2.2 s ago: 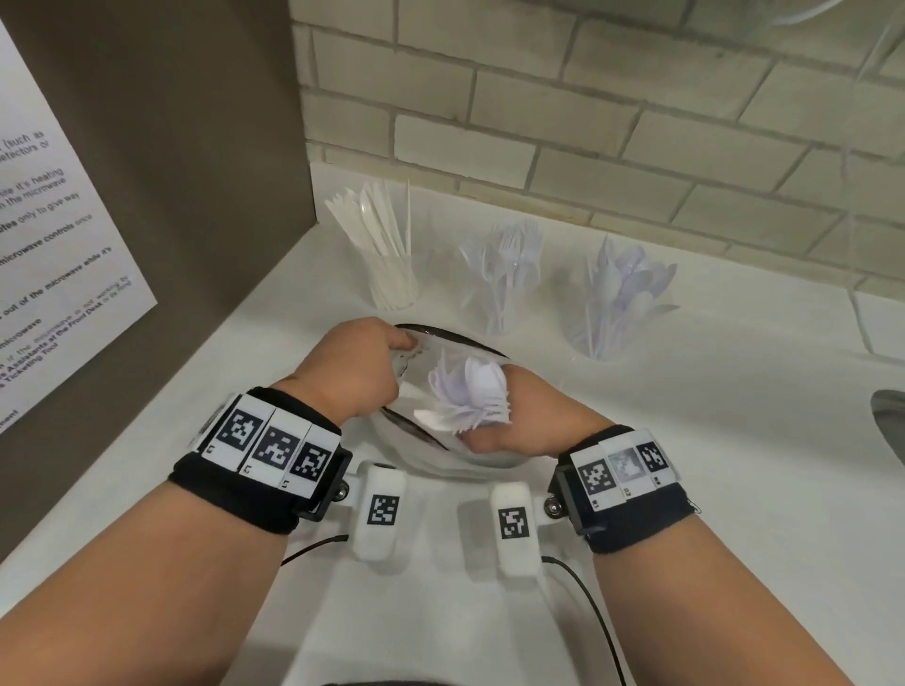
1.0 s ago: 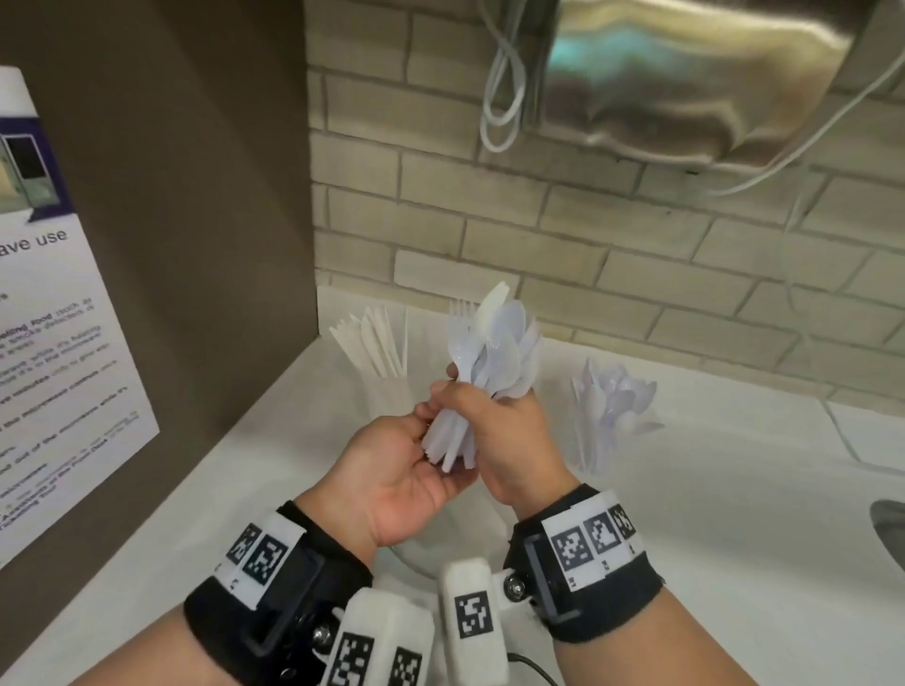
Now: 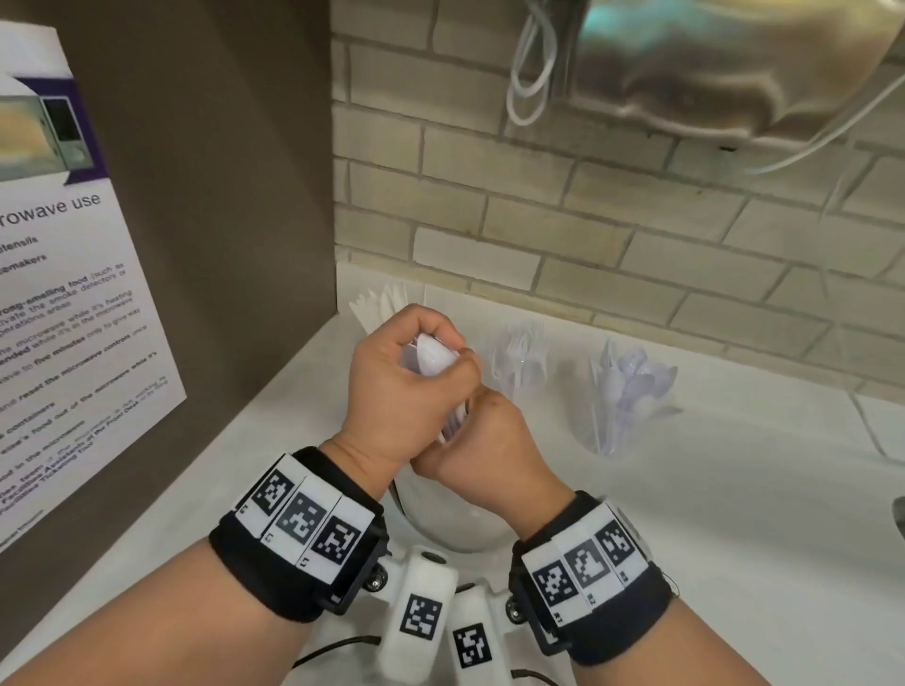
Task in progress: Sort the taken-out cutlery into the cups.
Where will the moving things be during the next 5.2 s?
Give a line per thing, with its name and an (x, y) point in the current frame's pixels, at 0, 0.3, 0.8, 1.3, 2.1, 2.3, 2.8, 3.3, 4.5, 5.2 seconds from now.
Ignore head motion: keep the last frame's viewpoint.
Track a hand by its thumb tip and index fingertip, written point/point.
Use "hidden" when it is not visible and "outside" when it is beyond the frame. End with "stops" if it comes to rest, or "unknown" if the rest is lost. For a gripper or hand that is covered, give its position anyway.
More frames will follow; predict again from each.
bundle of white plastic cutlery, mostly spoons: (438, 379) (433, 394) (481, 362) (418, 360) (436, 365) (438, 368) (407, 382) (386, 377) (437, 394) (455, 402)
white plastic knife: hidden hidden hidden hidden (453, 327) (458, 318) (525, 204) hidden hidden hidden
bunch of white plastic forks: hidden hidden hidden hidden hidden hidden hidden hidden (523, 354) (510, 335)
left hand: (472, 358)/(461, 350) (456, 344)/(442, 336) (469, 392)/(476, 346) (467, 390)/(486, 378) (467, 384)/(448, 401) (476, 387)/(454, 406) (453, 379)/(446, 396) (422, 379)/(427, 387) (472, 391)/(495, 396) (496, 415)/(501, 414)
right hand: (418, 442)/(434, 413) (416, 467)/(430, 451) (439, 449)/(474, 452) (416, 487)/(422, 470) (465, 273)/(473, 298) (450, 282)/(462, 297) (568, 149)/(563, 153) (418, 281)/(432, 278) (542, 315)/(528, 301) (476, 331)/(469, 324)

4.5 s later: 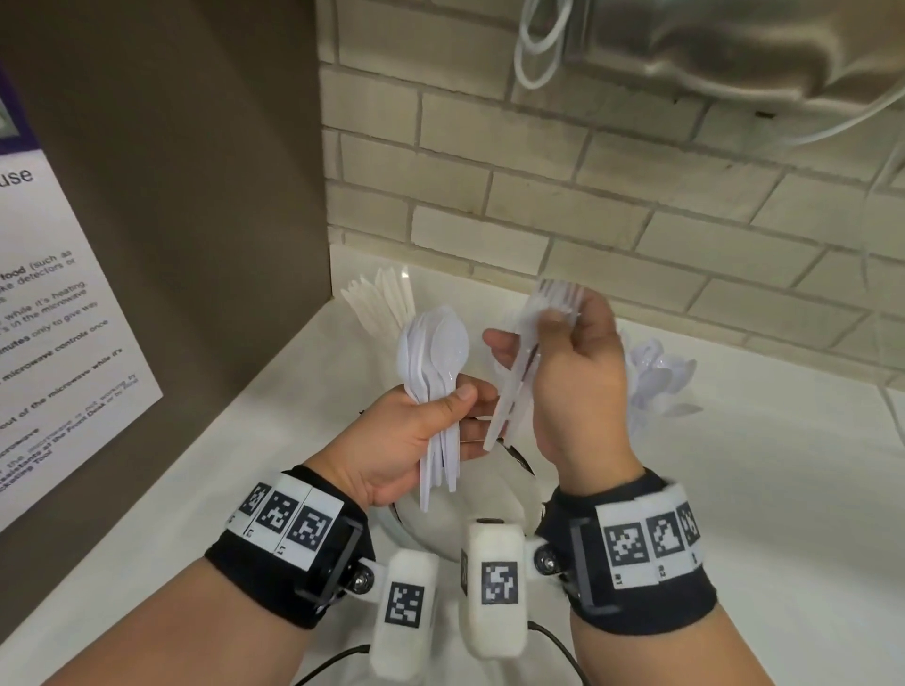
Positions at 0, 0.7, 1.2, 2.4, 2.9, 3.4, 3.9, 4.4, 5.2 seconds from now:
bundle of white plastic cutlery, mostly spoons: (434, 396) (454, 406) (461, 414) (458, 393) (460, 389) (455, 388) (468, 406) (465, 396) (479, 387)
bunch of white plastic forks: (530, 354) (516, 333) (513, 344) (567, 329) (541, 345) (629, 299) (596, 291) (551, 340) (553, 385)
left hand: (472, 393)/(498, 398) (499, 421)/(504, 418) (504, 441)/(515, 428) (489, 393)/(498, 405) (496, 372)/(501, 402) (487, 381)/(499, 393) (503, 403)/(517, 411) (495, 395)/(497, 400) (506, 391)/(524, 391)
right hand: (552, 308)/(537, 293) (477, 326)/(469, 319) (477, 355)/(474, 345) (519, 313)/(520, 303) (507, 311)/(497, 328) (607, 265)/(612, 261) (536, 270)/(557, 265) (479, 339)/(521, 304) (519, 369)/(520, 359)

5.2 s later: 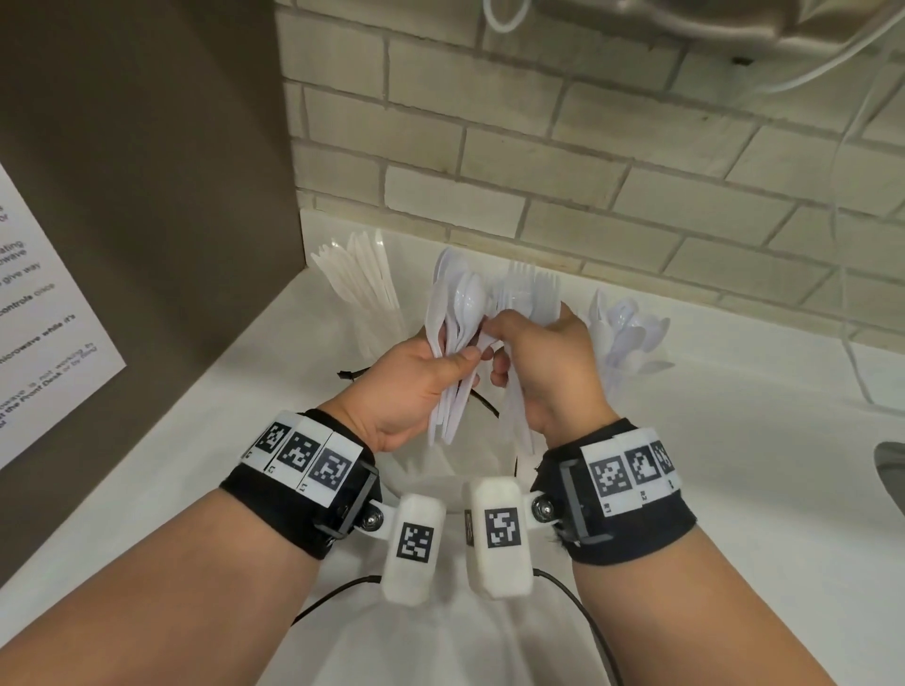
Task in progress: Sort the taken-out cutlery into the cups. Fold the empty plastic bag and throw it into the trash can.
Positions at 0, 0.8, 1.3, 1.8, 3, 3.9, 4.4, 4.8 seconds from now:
translucent plastic zip bag: (464, 455) (464, 455) (464, 455) (464, 455) (464, 455) (464, 455) (490, 463) (485, 468)
bundle of white plastic cutlery, mostly spoons: (452, 347) (413, 319) (398, 321) (403, 323) (482, 379) (681, 274) hidden hidden
bunch of white plastic forks: (523, 339) (566, 228) (535, 263) (498, 306) hidden hidden hidden hidden
left hand: (479, 350)/(498, 350) (442, 312)/(454, 309) (428, 313)/(439, 312) (431, 314)/(443, 312) (525, 397)/(519, 415) (488, 448)/(491, 433) (460, 411)/(495, 442) (490, 454)/(487, 416)
right hand: (493, 328)/(494, 318) (531, 222)/(552, 202) (503, 263)/(518, 247) (514, 259)/(508, 250) (501, 360)/(483, 289) (697, 284)/(670, 239) (624, 332)/(630, 301) (593, 309)/(622, 252)

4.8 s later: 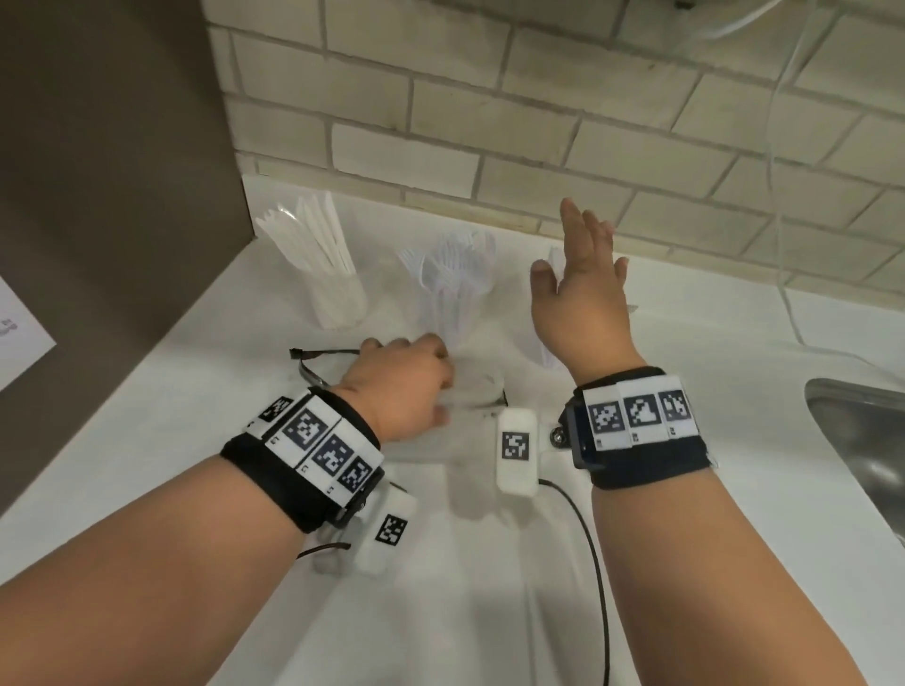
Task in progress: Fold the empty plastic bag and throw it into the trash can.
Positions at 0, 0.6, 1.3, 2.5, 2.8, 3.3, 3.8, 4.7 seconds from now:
translucent plastic zip bag: (445, 417) (409, 398) (381, 415) (417, 431) (370, 419) (398, 445) (370, 463) hidden
left hand: (454, 411)/(450, 375) (310, 297)/(337, 325) (253, 359)/(261, 352) (346, 473)/(375, 421) (397, 412)/(354, 454) (386, 447)/(418, 439) (365, 435)/(296, 432) unknown
right hand: (547, 261)/(573, 202) (499, 357)/(490, 348) (501, 420)/(475, 386) (493, 417)/(508, 411) (378, 514)/(394, 448) (428, 427)/(413, 390) (421, 437)/(413, 417) unknown

